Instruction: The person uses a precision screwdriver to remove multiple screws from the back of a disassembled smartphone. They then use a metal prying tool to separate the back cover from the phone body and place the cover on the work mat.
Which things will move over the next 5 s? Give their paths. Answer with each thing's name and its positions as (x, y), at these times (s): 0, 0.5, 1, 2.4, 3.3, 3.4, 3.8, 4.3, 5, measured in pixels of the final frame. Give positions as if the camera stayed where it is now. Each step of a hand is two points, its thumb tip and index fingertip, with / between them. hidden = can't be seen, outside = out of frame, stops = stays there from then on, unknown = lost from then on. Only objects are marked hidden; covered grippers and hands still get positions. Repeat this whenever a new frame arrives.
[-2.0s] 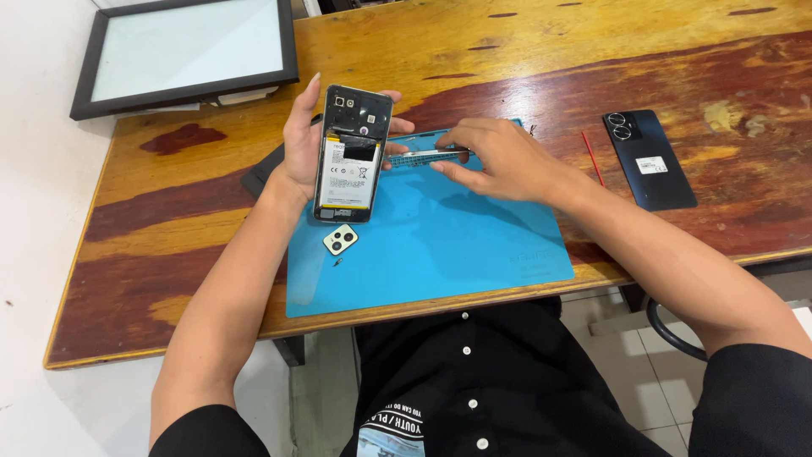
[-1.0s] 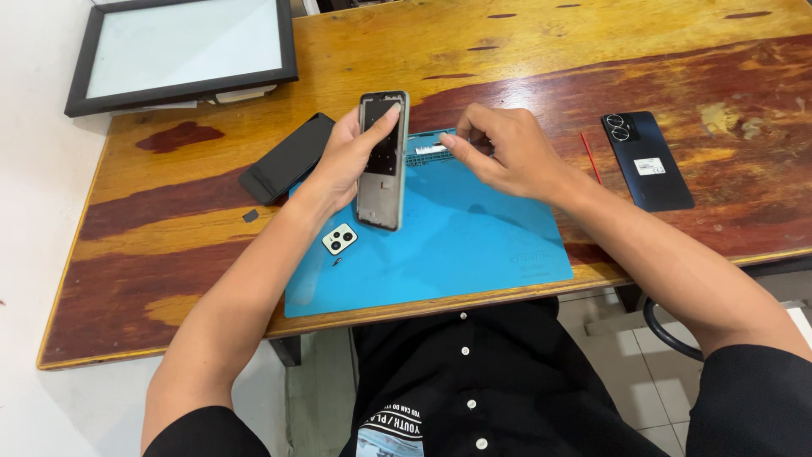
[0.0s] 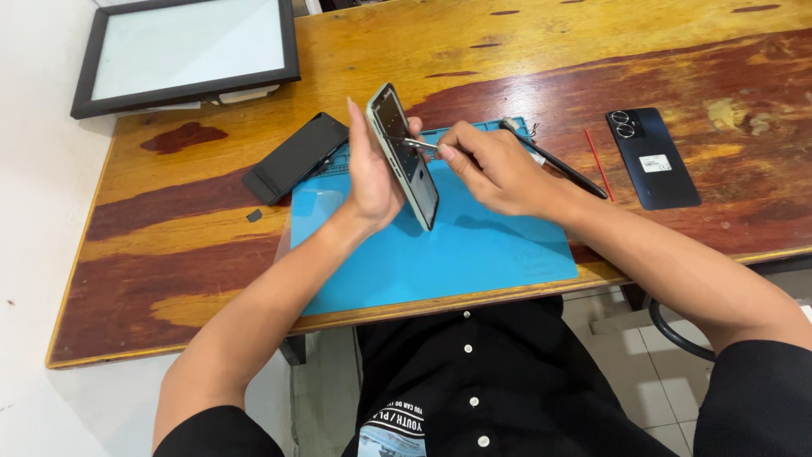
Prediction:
opened smartphone body: (405, 156) (374, 161) (369, 155) (384, 164) (386, 167) (385, 168) (385, 166) (400, 165) (406, 182)
thin metal prying tool: (433, 147) (414, 160) (421, 146) (420, 156) (410, 174) (408, 174) (407, 171) (425, 159) hidden
black inner back cover frame: hidden (370, 139) (364, 134) (381, 143) (381, 144) (381, 144) (379, 142) (399, 140) (404, 161)
left hand: (345, 105)/(405, 112) (347, 98)/(366, 130) (331, 93)/(363, 123) (349, 107)/(384, 132) (350, 106)/(381, 142) (348, 104)/(381, 143) (348, 99)/(380, 141) (390, 117)/(401, 124) (384, 113)/(412, 154)
right hand: (444, 153)/(447, 153) (434, 168)/(428, 172) (442, 157)/(438, 162) (433, 172)/(441, 185) (418, 188)/(431, 204) (416, 188)/(426, 207) (415, 187)/(420, 210) (435, 166)/(420, 148) (406, 277)/(415, 128)

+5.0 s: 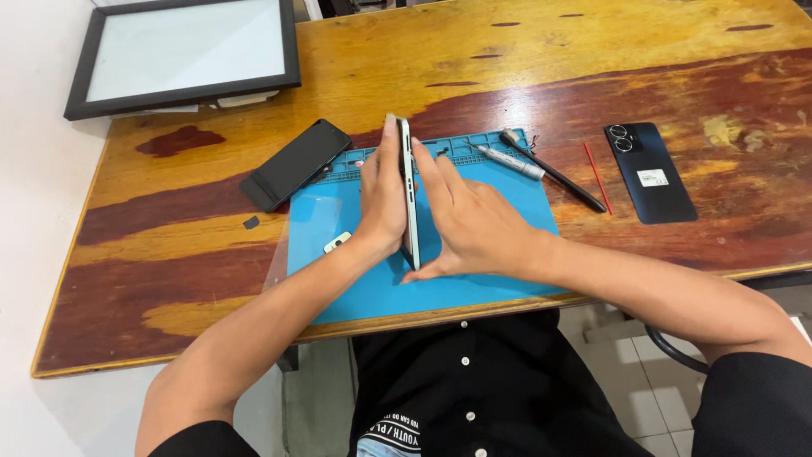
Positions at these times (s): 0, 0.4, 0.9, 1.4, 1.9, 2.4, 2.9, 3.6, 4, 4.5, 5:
opened smartphone body: (409, 193) (412, 196) (407, 193) (402, 191) (394, 186) (404, 166) (408, 170) (402, 169) (390, 160) (383, 161) (393, 163)
black inner back cover frame: (407, 171) (413, 173) (407, 171) (400, 169) (389, 163) (400, 142) (407, 143) (400, 144) (386, 137) (376, 137) (389, 141)
left hand: (388, 123)/(414, 164) (390, 125)/(419, 163) (386, 125)/(414, 173) (379, 121)/(392, 169) (367, 118)/(386, 163) (383, 119)/(407, 135) (406, 121)/(413, 146) (383, 114)/(407, 152) (367, 107)/(393, 143) (348, 112)/(376, 162) (367, 121)/(395, 161)
right hand: (407, 288)/(419, 139) (412, 288)/(429, 148) (403, 281)/(418, 164) (399, 277)/(412, 179) (396, 270)/(406, 195) (418, 257)/(427, 193) (413, 264)/(424, 212) (400, 259)/(403, 220) (398, 252)/(403, 231) (398, 244)/(425, 232) (394, 251)/(410, 207)

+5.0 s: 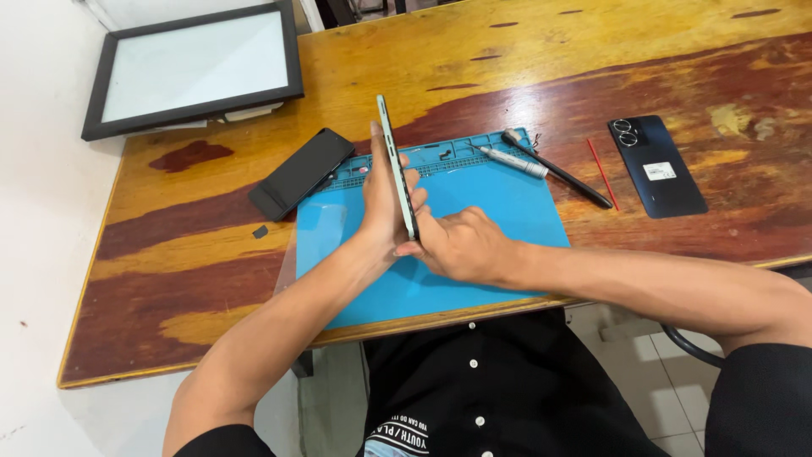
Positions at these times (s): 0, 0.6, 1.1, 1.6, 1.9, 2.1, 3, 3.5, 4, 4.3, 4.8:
opened smartphone body: (397, 168) (365, 137) (411, 176) (418, 182) (417, 180) (420, 179) (423, 168) (422, 170) (418, 170) (416, 172) (387, 158)
thin metal prying tool: hidden hidden hidden (484, 146) (487, 144) (496, 142) (504, 124) (500, 124) (493, 113) (495, 112) hidden
black inner back cover frame: (392, 146) (349, 112) (417, 151) (424, 155) (423, 154) (427, 154) (431, 144) (430, 144) (429, 142) (438, 153) (486, 201)
left hand: (370, 128)/(399, 165) (339, 98)/(357, 111) (409, 131)/(418, 141) (415, 141)/(428, 141) (419, 145)/(428, 138) (426, 151)/(425, 141) (447, 164)/(416, 131) (446, 163)/(415, 137) (436, 161)/(435, 141) (398, 117)/(455, 143) (391, 117)/(405, 132)
right hand: (402, 255)/(416, 210) (434, 189)/(445, 169) (451, 148)/(443, 150) (450, 153)/(446, 155) (457, 150)/(445, 148) (466, 147)/(453, 154) (467, 118)/(455, 117) (460, 129)/(456, 112) (465, 121)/(462, 120) (468, 119)/(463, 120) (471, 147)/(473, 153)

